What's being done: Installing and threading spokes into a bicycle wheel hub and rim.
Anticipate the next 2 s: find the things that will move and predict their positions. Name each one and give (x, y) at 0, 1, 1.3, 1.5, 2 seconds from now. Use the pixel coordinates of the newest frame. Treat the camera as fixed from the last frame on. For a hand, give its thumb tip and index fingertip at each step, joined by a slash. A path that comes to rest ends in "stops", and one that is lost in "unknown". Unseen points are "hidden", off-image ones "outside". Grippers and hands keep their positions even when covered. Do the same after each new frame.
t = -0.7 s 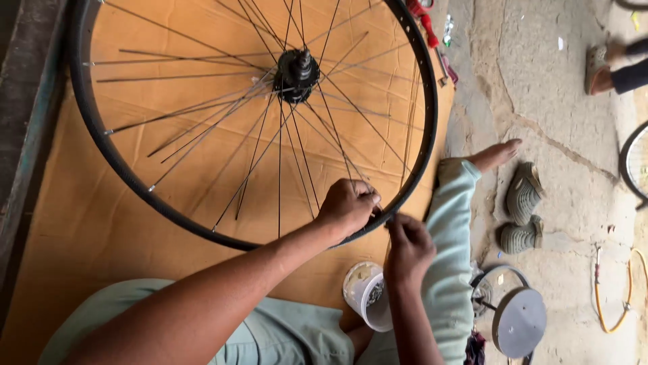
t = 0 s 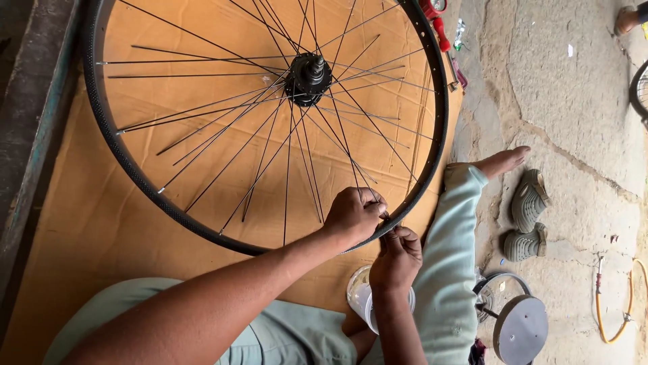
black spoked bicycle wheel: (292, 80) (292, 82) (288, 72) (311, 69) (339, 81)
left hand: (381, 204)/(383, 210) (381, 209)/(381, 206) (379, 214)/(375, 202) (374, 218)/(372, 208) (372, 227)/(370, 210)
right hand: (392, 228)/(396, 229) (388, 228)/(389, 225) (411, 226)/(417, 216) (391, 160)/(404, 141) outside/(392, 6)

